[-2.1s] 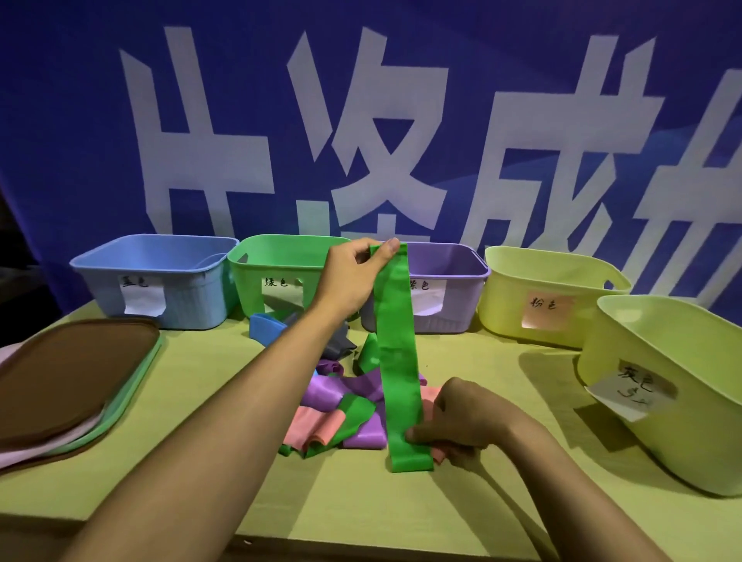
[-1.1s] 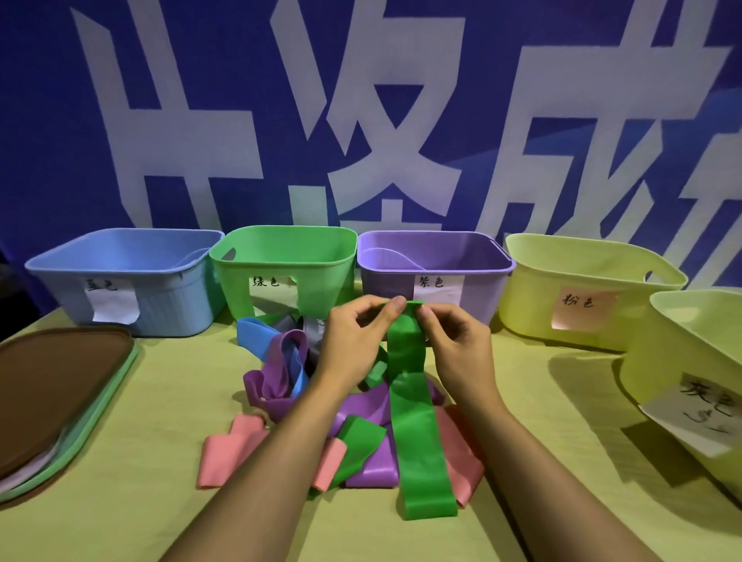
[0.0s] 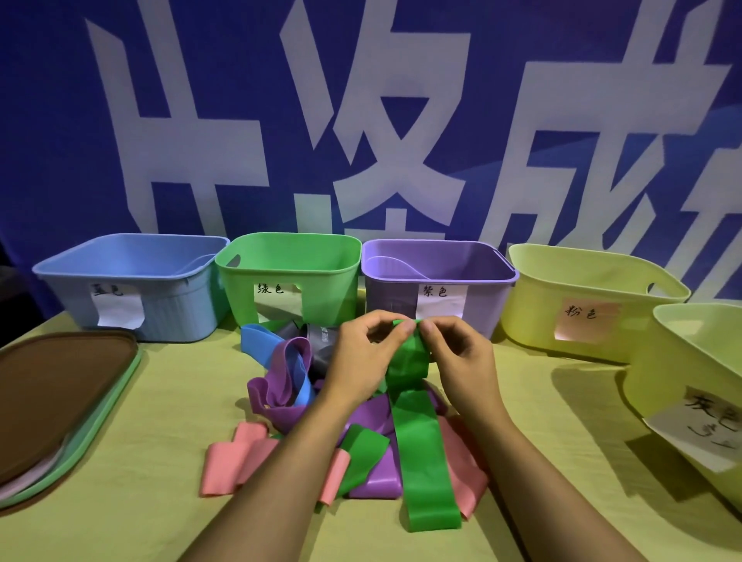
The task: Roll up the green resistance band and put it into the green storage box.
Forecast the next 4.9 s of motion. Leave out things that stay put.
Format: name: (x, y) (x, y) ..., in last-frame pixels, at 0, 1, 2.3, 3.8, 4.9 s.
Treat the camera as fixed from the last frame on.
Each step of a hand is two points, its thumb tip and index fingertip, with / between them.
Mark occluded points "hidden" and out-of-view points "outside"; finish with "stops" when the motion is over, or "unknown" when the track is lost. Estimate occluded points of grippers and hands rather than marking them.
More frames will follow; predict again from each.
left hand: (410, 324)/(414, 322) (414, 334)/(414, 323) (412, 333)/(411, 319) (410, 323)/(411, 332) (409, 311)/(410, 340)

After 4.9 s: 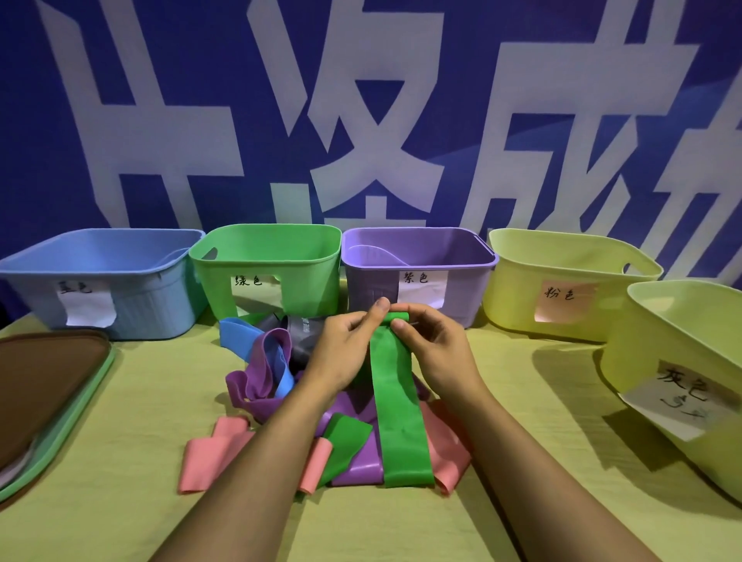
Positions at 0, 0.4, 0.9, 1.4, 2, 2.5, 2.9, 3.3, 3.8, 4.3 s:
green resistance band: (398, 400) (397, 400) (399, 392) (401, 387) (388, 379) (396, 366) (400, 364) (403, 367) (393, 359) (390, 346)
left hand: (388, 297)/(392, 327) (388, 297)/(388, 327) (395, 307)/(391, 332) (395, 327)/(395, 326) (387, 295)/(394, 329) (391, 298)/(394, 325) (394, 327)/(396, 320) (399, 337)/(397, 318) (388, 296)/(378, 334) (395, 316)/(393, 320)
right hand: (395, 322)/(390, 308) (396, 322)/(390, 309) (412, 309)/(396, 312) (403, 307)/(398, 332) (392, 324)/(389, 317) (420, 298)/(400, 344) (408, 300)/(411, 352) (401, 309)/(411, 348) (393, 320)/(390, 336) (406, 302)/(399, 342)

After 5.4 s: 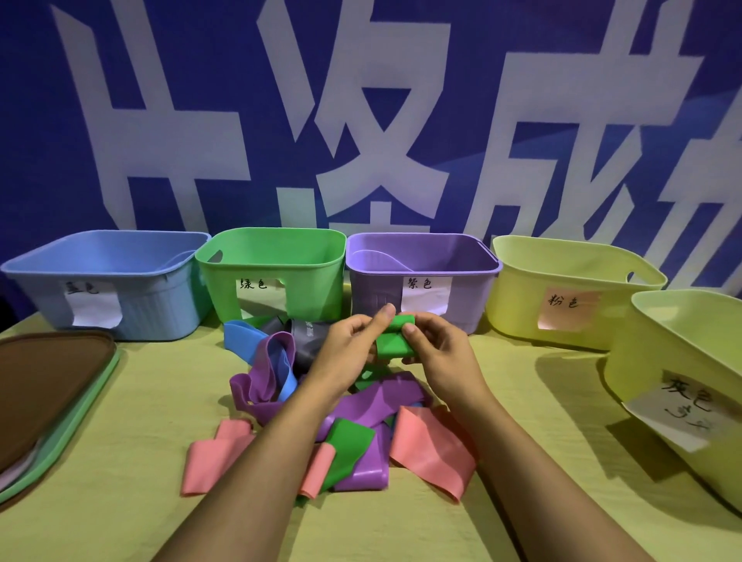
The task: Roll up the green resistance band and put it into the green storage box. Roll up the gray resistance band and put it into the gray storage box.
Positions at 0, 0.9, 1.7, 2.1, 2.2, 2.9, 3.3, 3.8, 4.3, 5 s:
green resistance band: (395, 337) (401, 343) (401, 331) (390, 323) (384, 315) (365, 296) hidden hidden hidden hidden
gray resistance band: (307, 346) (307, 346) (307, 346) (307, 346) (307, 346) (307, 346) (307, 346) (307, 346) (307, 346) (327, 332)
left hand: (397, 304)/(394, 335) (412, 327)/(398, 352) (393, 310)/(394, 347) (394, 308)/(390, 339) (392, 311)/(392, 322) (368, 292)/(370, 301) (334, 234)/(315, 243) (336, 252)/(308, 264) (322, 291)/(315, 296) (334, 348)/(327, 332)
right hand: (406, 328)/(398, 319) (417, 307)/(397, 351) (395, 329)/(391, 337) (396, 329)/(391, 323) (396, 326)/(389, 319) (394, 325)/(385, 318) (390, 330)/(384, 332) (395, 328)/(388, 333) (380, 339)/(377, 342) (348, 336)/(353, 323)

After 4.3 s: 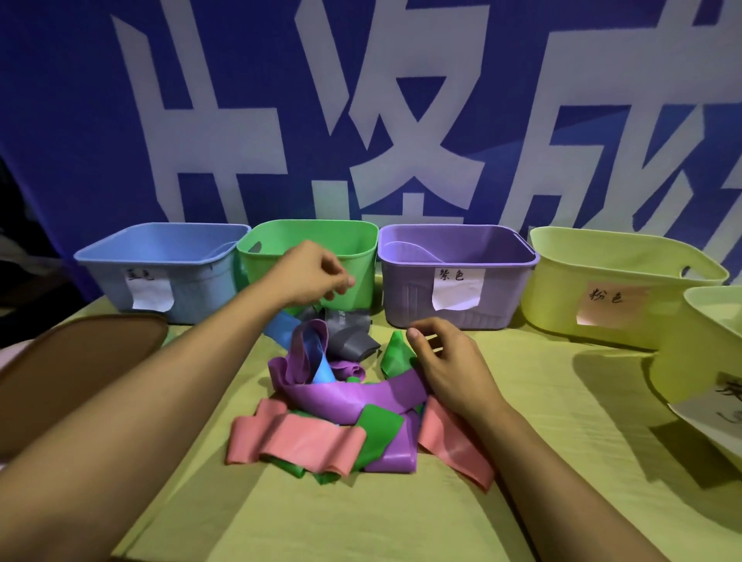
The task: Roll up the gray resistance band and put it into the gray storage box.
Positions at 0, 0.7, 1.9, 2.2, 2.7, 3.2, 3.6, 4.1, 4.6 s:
gray resistance band: (348, 337) (357, 322) (420, 264) (453, 307) (443, 343) (434, 368) (435, 435) (436, 423) (433, 420)
left hand: (354, 281)/(348, 286) (365, 337)/(359, 321) (421, 126)/(430, 128) (420, 125)/(440, 137) (435, 167)/(444, 149) (419, 189)/(424, 163) (419, 259)/(423, 242) (424, 284)/(425, 270) (424, 312)/(431, 298)
right hand: (410, 329)/(407, 332) (379, 325)/(384, 313) (452, 74)/(445, 68) (452, 92)/(437, 100) (436, 285)/(429, 296) (420, 341)/(411, 336) (421, 384)/(418, 392) (430, 350)/(441, 362) (449, 295)/(434, 315)

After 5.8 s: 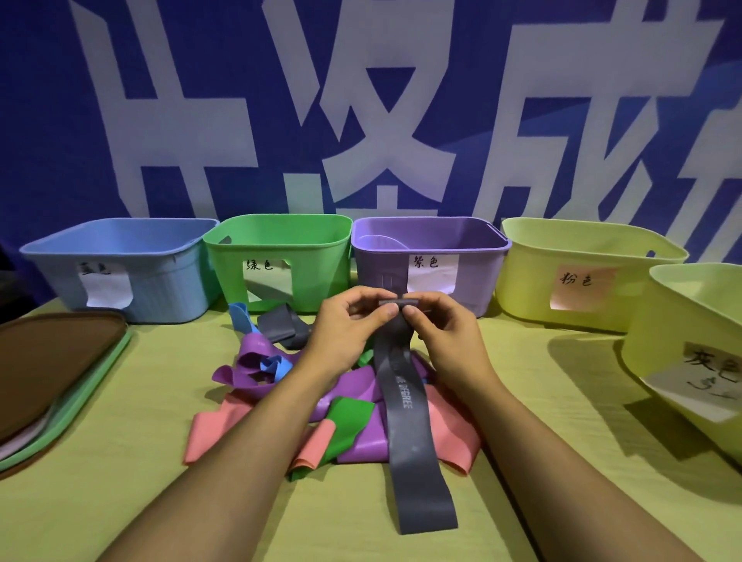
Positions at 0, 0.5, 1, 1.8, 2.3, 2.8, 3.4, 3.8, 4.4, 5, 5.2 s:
gray resistance band: (407, 415) (410, 413) (411, 414) (407, 412) (408, 400) (402, 395) (406, 385) (402, 374) (407, 374) (410, 358) (409, 357)
left hand: (392, 311)/(393, 298) (395, 311)/(395, 294) (393, 318)/(395, 298) (397, 301)/(397, 303) (400, 315)/(396, 298) (400, 292)/(396, 312) (401, 316)/(397, 303) (396, 291)/(396, 300) (413, 298)/(411, 313) (406, 314)/(411, 311) (403, 295)/(413, 314)
right hand: (408, 310)/(404, 300) (420, 287)/(416, 320) (407, 307)/(402, 309) (415, 288)/(401, 312) (408, 301)/(400, 307) (403, 308)/(398, 296) (409, 294)/(404, 317) (406, 306)/(400, 300) (426, 280)/(417, 318) (411, 294)/(406, 304) (408, 297)/(406, 300)

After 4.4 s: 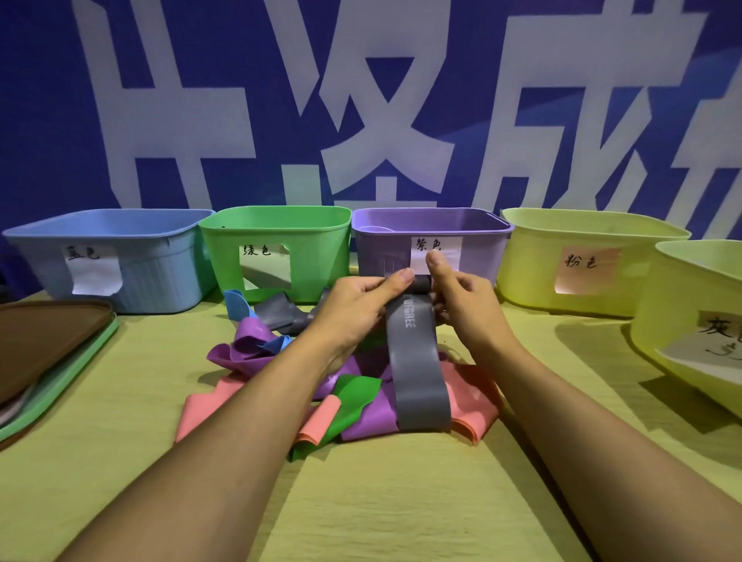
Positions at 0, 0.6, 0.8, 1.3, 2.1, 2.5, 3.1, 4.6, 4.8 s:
gray resistance band: (414, 353) (417, 337) (415, 335) (407, 329) (412, 316) (402, 306) (403, 297) (399, 291) (397, 279)
left hand: (420, 270)/(415, 292) (412, 291)/(416, 290) (409, 270)/(418, 292) (410, 255)/(410, 292) (411, 288)/(409, 288) (402, 251)/(419, 285) (400, 260)/(415, 291) (400, 285)/(405, 280) (399, 284)/(399, 271)
right hand: (432, 254)/(422, 295) (417, 270)/(411, 282) (413, 273)/(411, 277) (412, 272)/(407, 275) (413, 262)/(404, 288) (410, 276)/(403, 276) (429, 253)/(410, 279) (411, 280)/(407, 274) (418, 261)/(409, 283)

